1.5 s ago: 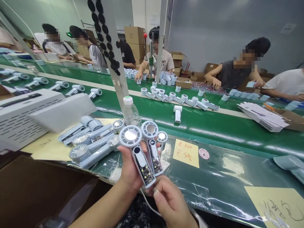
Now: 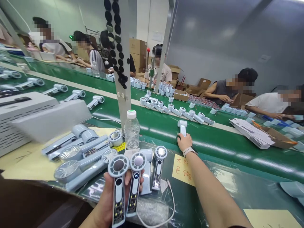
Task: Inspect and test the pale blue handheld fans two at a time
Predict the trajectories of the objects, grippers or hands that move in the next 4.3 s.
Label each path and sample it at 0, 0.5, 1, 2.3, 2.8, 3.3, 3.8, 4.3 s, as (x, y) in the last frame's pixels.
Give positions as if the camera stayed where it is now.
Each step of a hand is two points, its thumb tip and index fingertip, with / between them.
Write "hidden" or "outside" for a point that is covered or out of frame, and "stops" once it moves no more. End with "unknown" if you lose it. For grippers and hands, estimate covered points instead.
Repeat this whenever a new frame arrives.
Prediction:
pale blue handheld fan: (119, 187) (118, 202) (133, 205) (131, 210) (131, 210) (109, 194) (139, 188) (143, 196)
pale blue handheld fan: (135, 182) (140, 194) (151, 195) (151, 196) (150, 196) (126, 183) (152, 181) (157, 180)
pale blue handheld fan: (182, 129) (176, 186) stops
clear plastic water bottle: (132, 130) (132, 130) (128, 131) (132, 128) (106, 139) stops
off-white wiping cloth: (131, 154) (131, 154) (131, 154) (131, 154) (130, 164) (147, 145) (162, 196) (152, 210)
left hand: (109, 175)/(125, 186) (115, 196)/(130, 216) (114, 222)/(143, 220) (115, 225)/(146, 219) (115, 226)/(144, 217) (96, 175)/(119, 187) (130, 163)/(148, 180) (138, 168)/(156, 188)
right hand: (176, 138)/(178, 135) (171, 162)/(170, 145) (137, 142)/(132, 125) (133, 138)/(137, 122) (137, 149)/(139, 148) (156, 144)/(156, 153) (163, 189)/(162, 196) (152, 216)/(141, 213)

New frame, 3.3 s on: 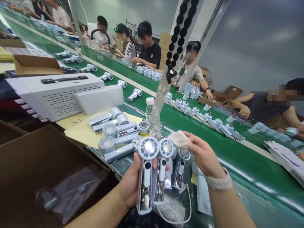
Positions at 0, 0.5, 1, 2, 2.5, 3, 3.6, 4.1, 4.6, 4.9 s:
pale blue handheld fan: (147, 173) (173, 177) (176, 186) (168, 186) (139, 177) (176, 165) (205, 198) (202, 195) (195, 189) (196, 189)
pale blue handheld fan: (162, 168) (185, 176) (190, 176) (181, 177) (156, 167) (211, 194) (230, 207) (229, 209) (227, 207) (225, 206)
off-white wiping cloth: (180, 140) (198, 194) (185, 202) (182, 202) (164, 157) (157, 161) stops
left hand: (138, 153)/(154, 170) (166, 152)/(180, 173) (172, 159)/(189, 184) (167, 162)/(174, 181) (129, 158)/(149, 173) (184, 173)/(186, 177) (214, 218)/(209, 202) (213, 214)/(208, 203) (205, 199)/(198, 195) (206, 198)/(201, 191)
right hand: (186, 142)/(185, 150) (197, 187)/(194, 193) (186, 208)/(177, 201) (182, 196)/(178, 198) (173, 154)/(176, 147) (205, 220)/(197, 186) (234, 223)/(217, 202) (233, 223)/(216, 205) (230, 213)/(215, 206) (226, 209)/(213, 207)

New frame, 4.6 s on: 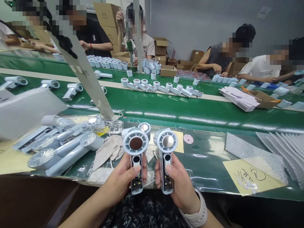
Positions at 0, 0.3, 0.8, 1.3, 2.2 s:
pale blue handheld fan: (136, 160) (136, 159) (134, 162) (142, 166) (147, 164)
pale blue handheld fan: (167, 160) (167, 159) (166, 158) (165, 167) (174, 166)
left hand: (142, 164)/(144, 163) (143, 163)/(145, 158) (145, 162)/(142, 152) (137, 166)/(143, 150) (146, 164)/(156, 150)
right hand: (166, 163)/(159, 163) (166, 161)/(159, 165) (173, 154)/(159, 164) (174, 155)/(159, 156) (181, 151)/(172, 148)

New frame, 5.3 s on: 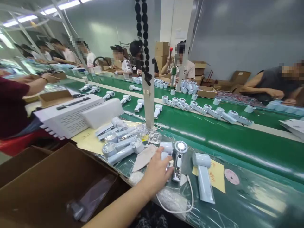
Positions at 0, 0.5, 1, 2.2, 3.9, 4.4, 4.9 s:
pale blue handheld fan: (203, 176) (202, 168) (183, 167) (173, 156) hidden (214, 190) (208, 194)
pale blue handheld fan: (166, 155) (162, 164) (164, 169) (153, 160) (167, 172) (172, 173) (171, 172)
white charging cable: (186, 210) (186, 210) (188, 203) (162, 216) hidden hidden hidden
left hand: (171, 168)/(174, 162) (173, 176)/(171, 159) (158, 163)/(173, 167) (143, 150)/(162, 160) (176, 195)/(179, 180) (181, 186)/(182, 166) (182, 180)/(183, 173)

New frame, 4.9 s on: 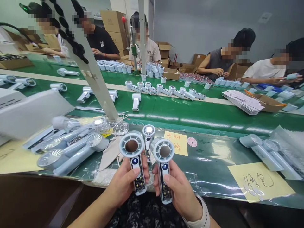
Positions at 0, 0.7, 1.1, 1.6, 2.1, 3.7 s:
pale blue handheld fan: (164, 170) (164, 167) (167, 164) (167, 169) (171, 178) (174, 168)
pale blue handheld fan: (135, 162) (139, 161) (142, 163) (146, 167) (144, 172) (150, 167)
left hand: (142, 167)/(146, 159) (146, 167)/(148, 168) (140, 154)/(144, 154) (141, 165)/(146, 151) (143, 162)/(154, 172) (151, 171)/(153, 155)
right hand: (164, 174)/(156, 165) (163, 167)/(157, 165) (174, 156)/(161, 162) (175, 158)/(164, 160) (180, 160)/(165, 171) (181, 154)/(173, 147)

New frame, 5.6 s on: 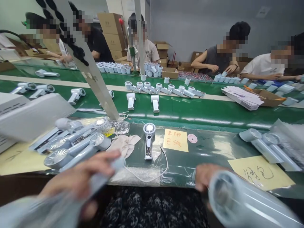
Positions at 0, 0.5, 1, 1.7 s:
pale blue handheld fan: (242, 203) (224, 186) (208, 172) (180, 183)
right hand: (209, 181)/(202, 174) outside (188, 180)/(186, 165) (176, 172)/(171, 170)

